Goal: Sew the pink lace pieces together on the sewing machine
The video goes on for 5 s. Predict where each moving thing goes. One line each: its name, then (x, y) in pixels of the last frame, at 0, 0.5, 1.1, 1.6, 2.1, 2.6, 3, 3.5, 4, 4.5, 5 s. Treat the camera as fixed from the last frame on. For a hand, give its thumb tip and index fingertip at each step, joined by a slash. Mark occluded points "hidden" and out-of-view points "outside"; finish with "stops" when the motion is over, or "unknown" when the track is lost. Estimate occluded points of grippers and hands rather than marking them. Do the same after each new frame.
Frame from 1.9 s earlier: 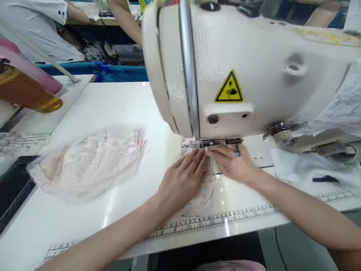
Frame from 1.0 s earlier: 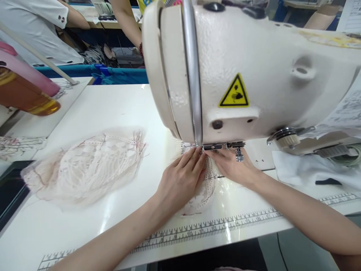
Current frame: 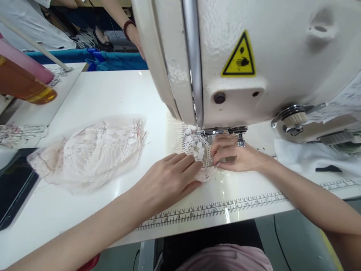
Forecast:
pink lace piece: (197, 151) (199, 149) (196, 146) (194, 145) (193, 141) (193, 140) (192, 139) (191, 138) (190, 135) stops
left hand: (202, 177)/(200, 171) (199, 166)/(204, 165) (193, 167)/(202, 165) (201, 163)/(208, 157) (193, 161)/(197, 161) (185, 159)/(196, 153) (192, 156)/(198, 148) (199, 158)/(205, 145) (199, 155)/(206, 142) (199, 155)/(202, 151) (192, 153)/(199, 153)
right hand: (215, 163)/(215, 168) (213, 163)/(209, 165) (211, 162)/(206, 162) (216, 152)/(208, 156) (207, 159)/(201, 161) (207, 154)/(201, 157) (211, 151)/(202, 155) (215, 146)/(206, 149) (213, 144)/(204, 146) (215, 145)/(204, 147) (208, 151)/(198, 153)

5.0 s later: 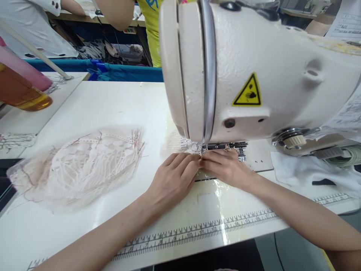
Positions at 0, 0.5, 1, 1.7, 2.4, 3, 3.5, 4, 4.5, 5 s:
pink lace piece: (189, 147) (187, 144) (189, 146) (188, 146) (186, 137) (178, 136) (181, 137) stops
left hand: (193, 166)/(199, 166) (193, 169)/(202, 157) (196, 169)/(202, 155) (200, 168)/(204, 153) (198, 169)/(204, 156) (194, 171)/(198, 157) (194, 169)/(199, 155) stops
right hand: (209, 163)/(198, 165) (207, 166)/(199, 171) (212, 163)/(204, 167) (217, 155)/(209, 159) (217, 160)/(207, 158) (215, 159)/(199, 158) (211, 163)/(199, 157) (210, 163)/(201, 157) stops

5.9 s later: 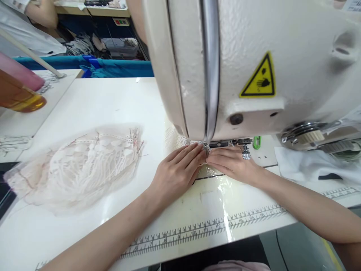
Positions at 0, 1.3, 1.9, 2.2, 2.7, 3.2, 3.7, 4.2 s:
pink lace piece: (182, 140) (182, 140) (177, 137) (178, 135) (176, 134) (176, 139) (175, 138) (173, 135)
left hand: (201, 163)/(207, 154) (196, 160)/(200, 148) (198, 160)/(200, 149) (199, 161)/(203, 149) (200, 161)/(203, 148) (201, 166)/(204, 153) (201, 162)/(202, 149) (201, 162)/(202, 147)
right hand: (212, 162)/(206, 164) (207, 160)/(200, 168) (213, 156)/(202, 157) (215, 151)/(204, 150) (213, 151)/(207, 150) (211, 160)/(206, 152) (208, 162)/(204, 149) (215, 152)/(210, 148)

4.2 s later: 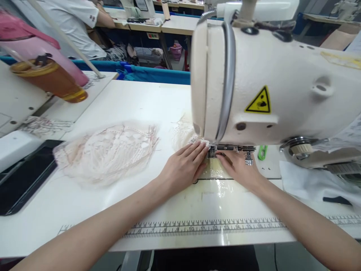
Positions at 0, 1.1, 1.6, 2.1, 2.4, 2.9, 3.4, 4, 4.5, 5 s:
pink lace piece: (185, 135) (187, 143) (187, 141) (188, 141) (189, 143) (184, 144) (181, 141) (182, 141) (188, 142) (194, 142)
left hand: (207, 163)/(209, 150) (190, 161)/(191, 164) (191, 158)/(190, 164) (189, 158)/(194, 160) (183, 144)/(186, 146) (173, 133)/(180, 134) (172, 133)/(174, 132) (172, 133)/(173, 133) unknown
right hand: (220, 156)/(216, 152) (223, 161)/(214, 153) (222, 159)/(215, 153) (219, 161)/(216, 153) (218, 160)/(215, 153) (223, 162)/(215, 154) (221, 162)/(215, 154) (221, 163)/(213, 155) (222, 163)/(212, 157) (222, 163)/(214, 160)

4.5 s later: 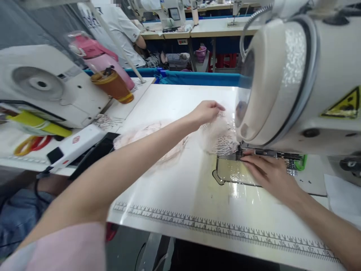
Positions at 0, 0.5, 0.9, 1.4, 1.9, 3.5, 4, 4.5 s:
pink lace piece: (155, 148) (153, 146) (169, 150) (231, 189) (232, 181) (232, 173) (236, 166) (233, 159)
right hand: (251, 166)/(240, 159) (250, 166)/(242, 162) (250, 163)/(244, 160) (250, 172)/(236, 173) (261, 164)/(246, 165) (251, 161)/(240, 153) (261, 161)/(246, 163) (251, 171)/(240, 169)

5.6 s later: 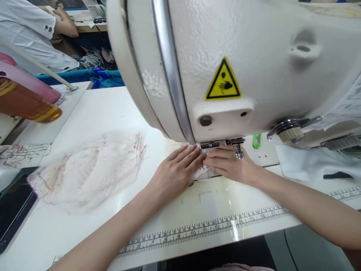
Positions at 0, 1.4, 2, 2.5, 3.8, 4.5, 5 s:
pink lace piece: (195, 157) (193, 155) (192, 152) (191, 150) (187, 145) (192, 150) (188, 152)
left hand: (193, 168)/(207, 154) (195, 168)/(206, 156) (191, 166)/(201, 153) (195, 169)/(199, 152) (196, 165)/(204, 157) (192, 166)/(196, 165) (195, 172)/(187, 179)
right hand: (213, 161)/(205, 165) (214, 159)/(207, 162) (211, 161)/(203, 163) (213, 160)/(202, 164) (213, 154)/(206, 153) (209, 163)/(205, 166) (204, 173)/(203, 179)

